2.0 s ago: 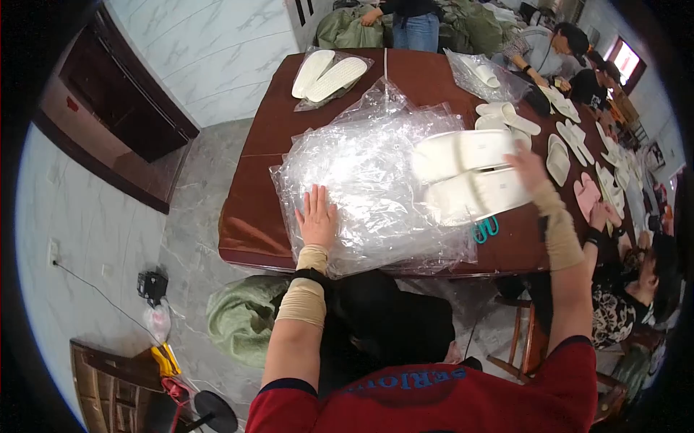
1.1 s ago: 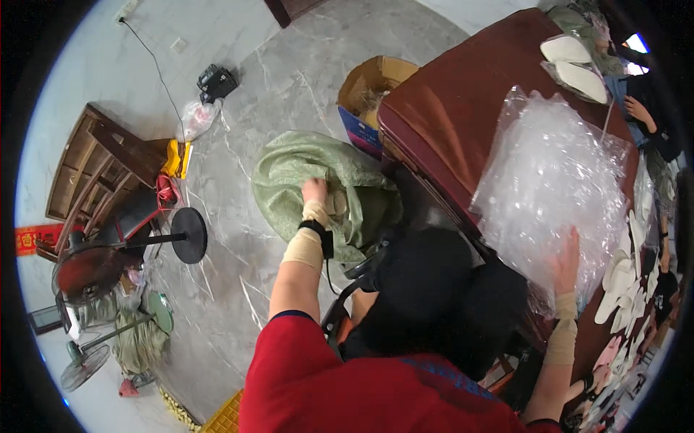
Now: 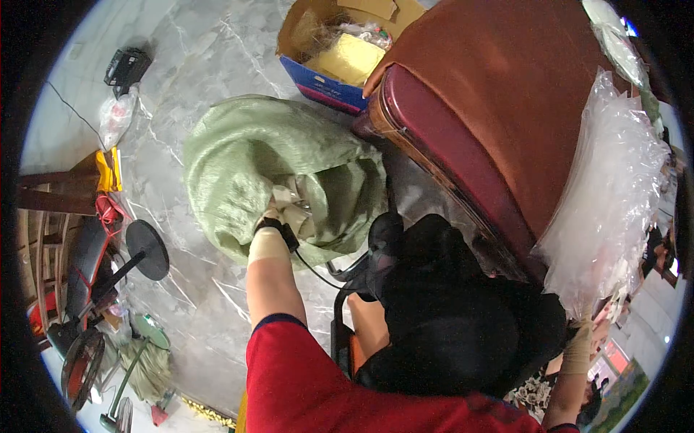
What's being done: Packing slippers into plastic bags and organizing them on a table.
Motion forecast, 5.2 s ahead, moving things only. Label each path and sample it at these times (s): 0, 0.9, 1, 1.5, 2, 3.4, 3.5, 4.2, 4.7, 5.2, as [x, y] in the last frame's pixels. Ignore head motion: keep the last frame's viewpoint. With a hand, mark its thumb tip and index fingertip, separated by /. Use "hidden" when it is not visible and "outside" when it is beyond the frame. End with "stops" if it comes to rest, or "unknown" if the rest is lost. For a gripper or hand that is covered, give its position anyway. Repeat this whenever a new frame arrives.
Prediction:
white slipper: hidden hidden hidden [621, 199] [618, 191] [618, 191] [618, 191] [618, 191] [602, 170] [619, 185]
white slipper: hidden hidden hidden [602, 253] [603, 250] [603, 250] [603, 250] [601, 243] [589, 228] [603, 253]
clear plastic bag: hidden hidden hidden [610, 221] [602, 215] [605, 225] [613, 231] [603, 211] stops
right hand: [580, 253]/[597, 231] [566, 238]/[582, 217] [566, 239]/[579, 219] [561, 236]/[576, 216] [610, 262]/[610, 252] [624, 280]/[623, 275] [632, 280]/[632, 274] [611, 238]/[608, 230] [609, 207]/[611, 199] [616, 224]/[630, 208]

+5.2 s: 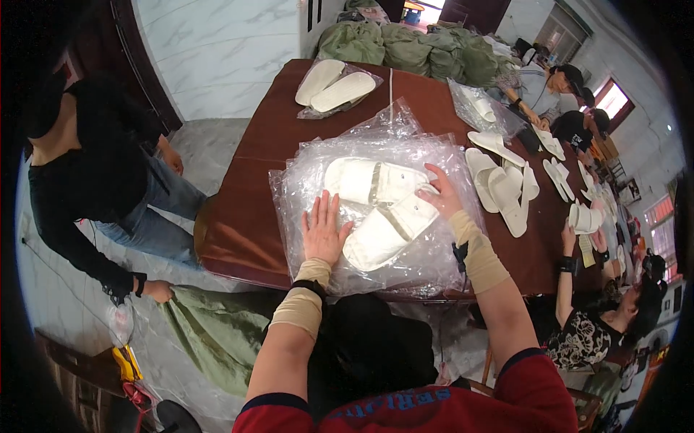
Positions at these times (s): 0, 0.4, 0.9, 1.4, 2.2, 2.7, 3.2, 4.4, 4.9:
white slipper: [375, 181] [474, 166] [389, 190] [383, 189] [383, 189] [383, 189] [383, 189] [383, 189] [385, 196]
white slipper: [389, 232] [477, 205] [397, 233] [402, 232] [402, 232] [402, 232] [402, 232] [448, 243] [458, 236]
teal scissors: [479, 253] [479, 253] [479, 253] [479, 253] [503, 255] [379, 265] [494, 225] [496, 251] [496, 251]
thin plastic tie: hidden hidden hidden hidden [356, 231] [358, 225] [217, 219] hidden hidden
left hand: [351, 224]/[336, 195] [349, 219]/[338, 192] [347, 220]/[336, 194] [340, 212]/[340, 194] [355, 236]/[351, 234] [355, 222]/[349, 220] [205, 238]/[206, 236] [348, 222]/[346, 187] [339, 231]/[340, 191]
right hand: [417, 196]/[426, 169] [507, 190]/[515, 174] [436, 211]/[439, 197] [475, 244]/[480, 234] [504, 245]/[492, 235] [391, 234]/[359, 249] [486, 221]/[490, 206] [452, 251]/[434, 247] [447, 230]/[431, 235]

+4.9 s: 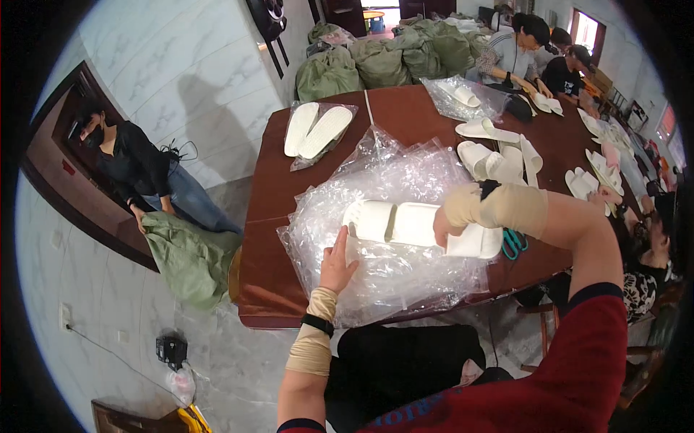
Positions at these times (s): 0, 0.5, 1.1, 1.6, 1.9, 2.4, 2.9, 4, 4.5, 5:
white slipper: [385, 222] [381, 185] hidden hidden hidden hidden hidden hidden hidden hidden
white slipper: [466, 238] [419, 226] hidden hidden hidden hidden hidden hidden hidden hidden
white slipper: [300, 129] [300, 129] [300, 129] [305, 133] [327, 116] [394, 219] [371, 231] [381, 228] [384, 227] [388, 229]
white slipper: [325, 132] [325, 132] [325, 132] [316, 135] [380, 109] [405, 256] [387, 270] [399, 267] [398, 269] [405, 269]
clear plastic bag: [318, 133] [318, 133] [314, 132] [318, 132] [348, 100] [413, 233] [389, 247] [391, 247] [395, 248] [397, 252]
left hand: [354, 265]/[344, 229] [351, 263]/[329, 233] [364, 265]/[353, 240] [365, 267]/[355, 243] [363, 263]/[352, 239] [348, 252]/[345, 238] [330, 250]/[318, 240] [340, 256]/[334, 243] stops
right hand: [453, 236]/[440, 245] [424, 212]/[409, 212] [324, 160]/[315, 157] [318, 107]/[321, 106] [332, 28]/[338, 28] [463, 198]/[460, 189] [426, 225]/[431, 225] [432, 227]/[432, 221] [417, 223]/[427, 207] [430, 228]/[439, 210]

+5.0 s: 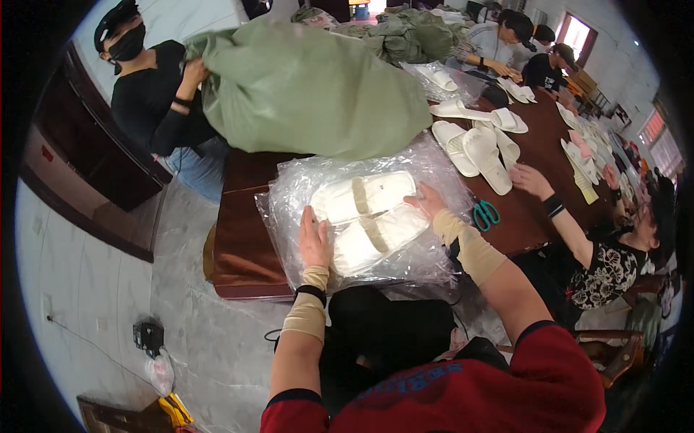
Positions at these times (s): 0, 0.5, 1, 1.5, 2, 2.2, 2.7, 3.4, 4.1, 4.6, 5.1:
white slipper: [363, 197] [368, 190] [423, 173] [443, 97] [383, 197] [383, 197] [384, 197] [456, 132] hidden hidden hidden
white slipper: [380, 237] [374, 232] [437, 214] [439, 169] [377, 257] [381, 256] [388, 238] [512, 176] stops
pink slipper: hidden hidden hidden hidden [414, 133] [414, 133] [414, 133] [414, 133] [448, 110] [399, 144] [367, 190]
pink slipper: hidden hidden hidden hidden hidden hidden [419, 145] [419, 145] [462, 138] [430, 167] [378, 233]
clear plastic bag: hidden hidden hidden hidden hidden hidden [416, 138] [416, 138] [454, 123] [413, 151] [375, 212]
left hand: [321, 223]/[309, 208] [309, 215]/[299, 200] [335, 233]/[323, 212] [332, 233]/[318, 213] [331, 233]/[316, 212] [333, 232]/[320, 211] [329, 235]/[316, 214] [323, 236]/[309, 216] [328, 236]/[313, 215] [332, 233]/[317, 219] [329, 238]/[317, 228]
right hand: [404, 197]/[413, 182] [403, 203]/[416, 193] [466, 175]/[467, 170] [496, 144]/[493, 139] [411, 222]/[409, 207] [368, 259]/[362, 233] [371, 230]/[379, 205] [448, 142]/[441, 123] [478, 107]/[475, 96] [450, 124]/[439, 109] [437, 243]/[422, 238]

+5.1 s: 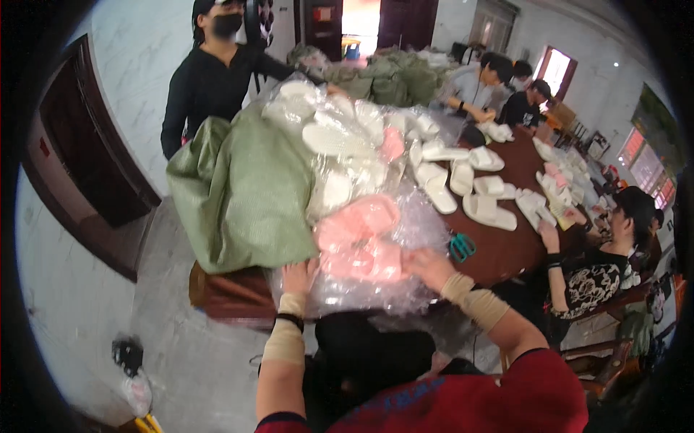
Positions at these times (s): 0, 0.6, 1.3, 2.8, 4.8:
pink slipper: [357, 221] [364, 216] [370, 218] [340, 174] [478, 189]
pink slipper: [365, 261] [372, 257] [378, 258] [331, 210] [401, 226]
clear plastic bag: [363, 241] [369, 239] [374, 241] [342, 189] hidden
left hand: [318, 265]/[307, 256] [311, 251]/[303, 242] [327, 243]/[329, 244] [258, 236]/[287, 231] [277, 249]/[280, 256]
right hand: [420, 271]/[406, 266] [403, 242]/[402, 227] [406, 239]/[405, 223] [390, 139]/[388, 153] [457, 208]/[456, 198]

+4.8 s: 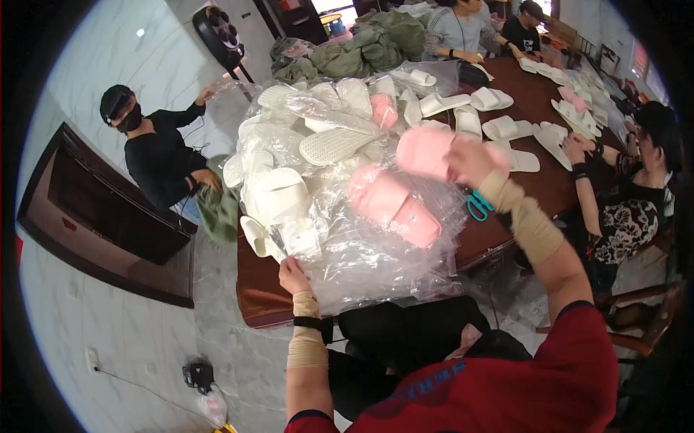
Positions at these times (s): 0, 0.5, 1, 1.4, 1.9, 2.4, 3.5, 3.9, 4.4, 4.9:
pink slipper: [447, 155] [437, 146] [437, 146] [437, 146] [437, 146] [437, 146] [437, 146] [437, 146] [437, 146] [456, 143]
pink slipper: [395, 206] [468, 163] [453, 192] [453, 192] [453, 192] [453, 192] [453, 192] [453, 192] [453, 192] [462, 175]
stack of clear plastic bags: [380, 244] [380, 244] [385, 239] [378, 245] [379, 245] [396, 235] [338, 115] [232, 147] [238, 127] [247, 121]
left hand: [291, 256]/[296, 261] [311, 268]/[292, 279] [322, 270]/[318, 269] [320, 269]/[313, 269] [314, 270]/[301, 272] [320, 257]/[324, 256] [123, 178]/[160, 125] [181, 178]/[191, 156] [199, 193]/[199, 183] [229, 207]/[226, 201]
right hand: [452, 170]/[447, 160] [431, 164]/[441, 155] [413, 184]/[426, 183] [429, 184]/[422, 177] [409, 190]/[409, 179] [419, 174]/[421, 165] [515, 163]/[502, 158] [341, 65]/[346, 68] [432, 208]/[431, 200] [478, 157]/[475, 137]

